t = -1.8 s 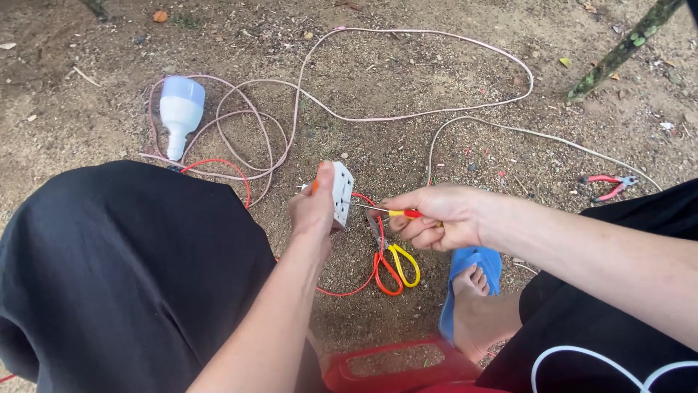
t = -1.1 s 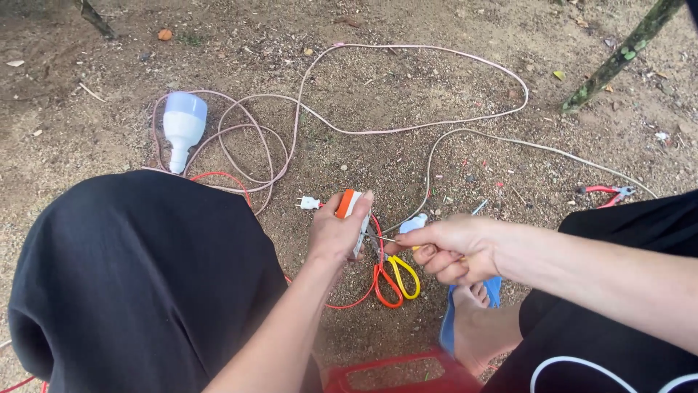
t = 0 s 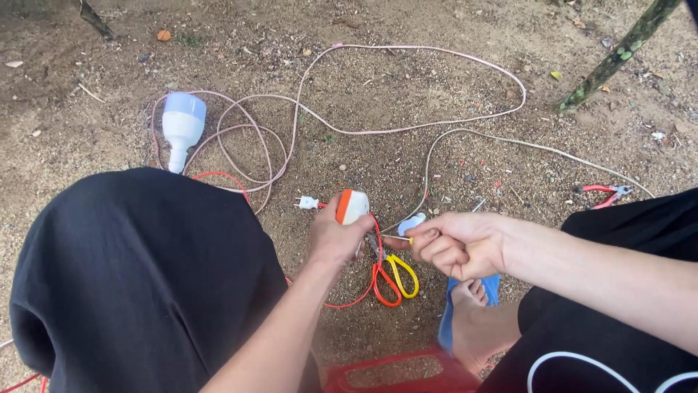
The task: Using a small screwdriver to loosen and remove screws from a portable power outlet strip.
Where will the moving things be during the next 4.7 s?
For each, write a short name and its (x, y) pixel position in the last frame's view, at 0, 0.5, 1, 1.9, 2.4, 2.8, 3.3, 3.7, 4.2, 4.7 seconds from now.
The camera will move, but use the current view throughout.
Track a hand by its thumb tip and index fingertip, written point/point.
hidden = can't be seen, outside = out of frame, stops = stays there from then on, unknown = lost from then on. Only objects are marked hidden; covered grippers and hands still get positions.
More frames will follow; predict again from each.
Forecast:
white and orange outlet box: (352, 212) (367, 233) (356, 227) (360, 223) (349, 199) (352, 224) (358, 223) (338, 193) (322, 174) (326, 171)
red and yellow screwdriver: (411, 239) (409, 225) (405, 235) (406, 219) (418, 221) (403, 215) (410, 226) (406, 172) (393, 174) (395, 177)
left hand: (366, 223)/(342, 200) (376, 222)/(372, 229) (368, 229)/(350, 217) (369, 219)/(361, 218) (363, 198)/(345, 185) (362, 211)/(351, 214) (367, 196)/(354, 212) (309, 164)/(332, 181) (287, 157)/(321, 148) (291, 147)/(324, 130)
right hand: (405, 232)/(430, 229) (413, 217)/(420, 223) (406, 232)/(403, 243) (413, 208)/(410, 218) (412, 211)/(430, 218) (410, 210)/(403, 215) (415, 227)/(402, 219) (414, 177)/(406, 183) (394, 183)/(374, 179) (393, 185)/(380, 182)

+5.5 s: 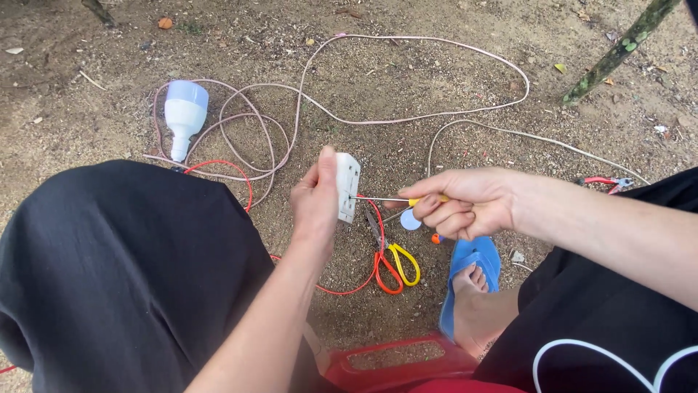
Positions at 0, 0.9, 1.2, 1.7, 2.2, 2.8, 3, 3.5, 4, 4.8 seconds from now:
white and orange outlet box: (345, 188) (343, 189) (345, 209) (360, 230) (341, 189) (355, 221) (330, 177) (342, 205) (338, 177) (326, 168)
red and yellow screwdriver: (411, 201) (402, 221) (392, 205) (406, 221) (408, 211) (411, 212) (397, 210) (396, 184) (402, 214) (402, 161)
left hand: (329, 147)/(341, 164) (346, 162)/(341, 169) (321, 174)/(341, 191) (348, 192)/(356, 216) (336, 150)/(335, 165) (348, 177)/(353, 203) (323, 136)/(321, 152) (319, 170)/(341, 191) (351, 149)/(336, 153) (293, 141)/(338, 143)
right hand: (395, 191)/(427, 196) (394, 214)/(417, 218) (390, 205)/(398, 192) (401, 226)/(406, 231) (396, 196)/(393, 216) (403, 215)/(400, 228) (394, 203)/(385, 215) (398, 189)/(403, 185) (398, 205)/(405, 218) (398, 163)/(396, 179)

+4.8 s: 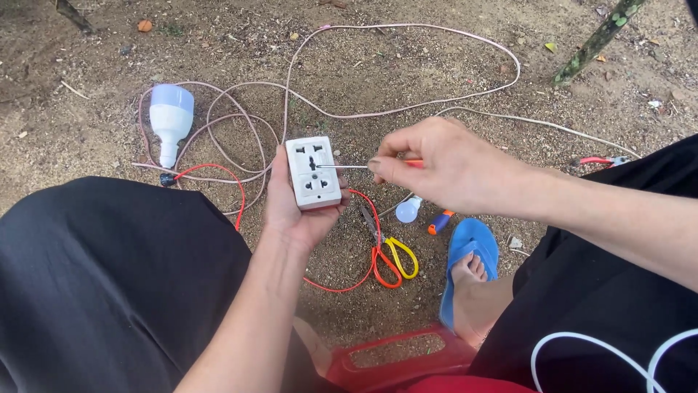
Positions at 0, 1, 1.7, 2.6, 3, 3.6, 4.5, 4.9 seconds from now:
white and orange outlet box: (313, 172) (329, 190) (331, 211) (330, 218) (329, 216) (337, 205) (341, 184) (348, 217)
red and yellow screwdriver: (387, 165) (380, 201) (382, 204) (377, 218) (367, 225) (385, 214) (396, 227) (374, 215)
left hand: (278, 146)/(325, 146) (310, 152)/(329, 160) (310, 173)/(326, 196) (318, 182)/(321, 208) (324, 178)/(321, 199) (330, 170)/(326, 185) (341, 155)/(338, 166) (336, 181)/(345, 202)
right hand: (383, 168)/(383, 183) (383, 190)/(382, 221) (380, 201)/(382, 200) (379, 222)/(369, 213) (371, 231)/(371, 246) (383, 215)/(387, 217) (387, 220)/(394, 227) (391, 212)/(385, 216)

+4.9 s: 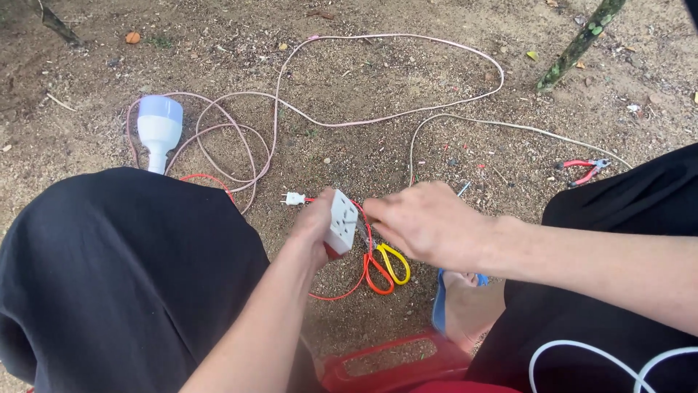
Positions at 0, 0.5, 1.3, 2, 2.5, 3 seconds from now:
white and orange outlet box: (341, 223) (332, 201) (335, 213) (342, 208) (336, 181) (363, 175)
red and yellow screwdriver: (369, 221) (397, 230) hidden hidden (465, 21) (417, 177)
left hand: (329, 188)/(338, 209) (324, 170)/(326, 184) (320, 181)/(326, 203) (326, 174)/(334, 196) (309, 152)/(334, 158) (364, 159)/(356, 157)
right hand: (385, 217)/(379, 221) (386, 222)/(401, 224) unknown

